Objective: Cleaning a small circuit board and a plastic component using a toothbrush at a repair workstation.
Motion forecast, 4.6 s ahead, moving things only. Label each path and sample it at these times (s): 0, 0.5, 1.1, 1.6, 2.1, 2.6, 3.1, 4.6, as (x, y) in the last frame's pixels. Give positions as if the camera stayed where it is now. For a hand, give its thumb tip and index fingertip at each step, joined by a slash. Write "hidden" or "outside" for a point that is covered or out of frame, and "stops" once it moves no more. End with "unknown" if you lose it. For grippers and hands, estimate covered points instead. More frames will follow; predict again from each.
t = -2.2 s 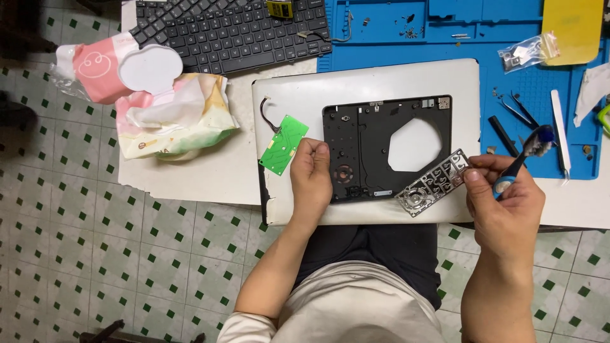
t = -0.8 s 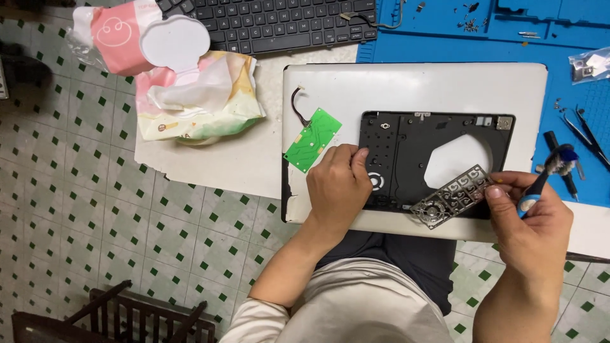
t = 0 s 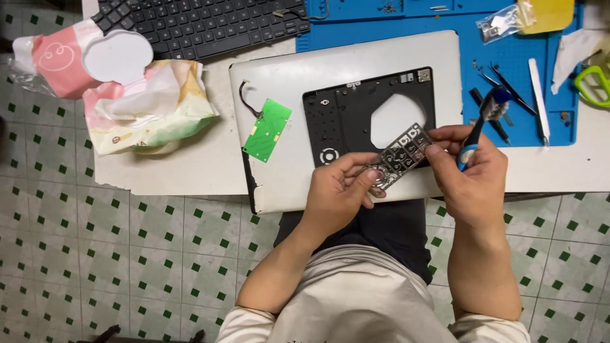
blue and white toothbrush: (476, 133) (474, 137) (423, 182) (419, 177) (407, 172) (455, 150) (431, 104) (430, 157)
silver plastic button panel: (398, 157) (397, 171) (366, 166) (365, 169) (369, 168) (376, 161) (370, 165) (361, 162)
left hand: (375, 173)/(379, 158) (390, 192)/(395, 160) (364, 187)/(374, 148) (361, 189)/(376, 150) (365, 191)/(382, 157) (364, 183)/(378, 159) (354, 166)/(393, 156) (340, 150)/(375, 143)
right hand: (431, 145)/(434, 134) (424, 153)/(428, 141) (434, 182)/(438, 179) (440, 183)/(435, 183) (425, 172)/(421, 171) (463, 165)/(461, 151) (389, 137)/(392, 137) (444, 158)/(440, 154)

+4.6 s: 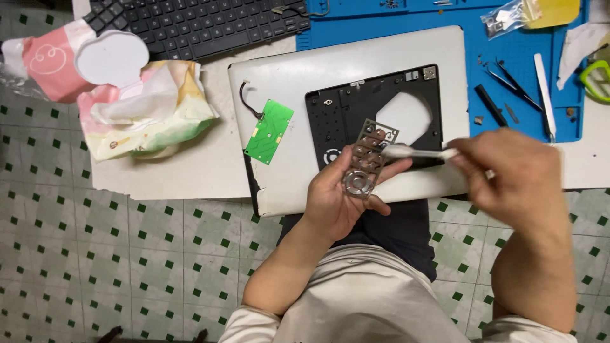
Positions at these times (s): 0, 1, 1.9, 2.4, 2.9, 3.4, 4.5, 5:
blue and white toothbrush: (440, 153) (419, 170) (451, 139) outside outside outside outside outside
silver plastic button panel: (368, 159) (377, 160) (381, 159) (371, 147) (356, 126) (356, 129) (357, 140) (358, 141)
left hand: (346, 147)/(383, 140) (355, 149)/(392, 139) (361, 146)/(395, 135) (350, 134)/(389, 126) (332, 117)/(372, 114) (330, 119)/(373, 115) (334, 132)/(376, 129) (335, 133)/(377, 130)
right hand: (455, 155)/(450, 150) (434, 168)/(430, 164) (463, 144)/(464, 135) outside outside outside outside outside

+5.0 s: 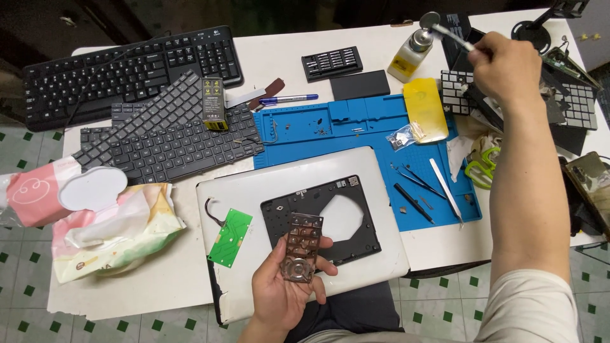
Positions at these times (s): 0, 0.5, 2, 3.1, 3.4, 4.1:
blue and white toothbrush: (467, 45) (450, 69) (364, 252) (362, 256) (357, 267) (375, 243)
silver plastic button panel: (302, 247) (306, 245) (310, 272) (322, 262) (324, 263) (329, 278)
left hand: (282, 242)/(317, 235) (286, 236)/(322, 228) (289, 262)/(318, 249) (296, 270)/(327, 251) (294, 274)/(325, 260) (302, 292)/(328, 275)
right hand: (471, 52)/(475, 52) (460, 81)/(459, 74) (382, 252)/(375, 244) (380, 251)/(376, 249) (371, 258)/(362, 257) (386, 243)/(386, 239)

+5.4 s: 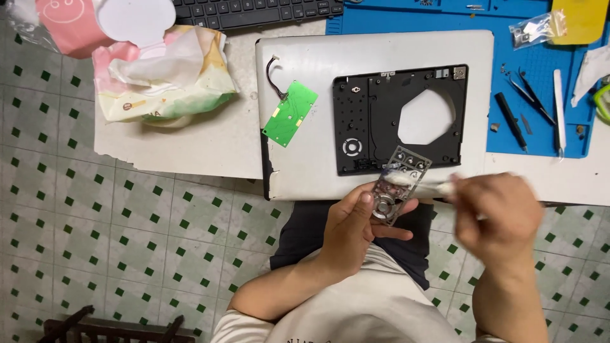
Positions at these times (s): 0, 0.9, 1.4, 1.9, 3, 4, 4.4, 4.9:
blue and white toothbrush: (438, 189) (435, 151) (393, 115) (381, 118) (449, 139) stops
silver plastic button panel: (396, 185) (385, 136) (363, 132) (362, 127) (360, 118) stops
left hand: (368, 195)/(394, 183) (379, 176)/(374, 149) (348, 141)/(341, 144) (347, 136)/(338, 144) (342, 126)/(341, 136) (344, 130)/(342, 138) (346, 132)/(340, 143) (352, 125)/(337, 108)
right hand: (459, 184)/(452, 186) (394, 152)/(397, 152) (382, 130)/(380, 128) (378, 124)/(378, 110) (450, 146)/(465, 124) stops

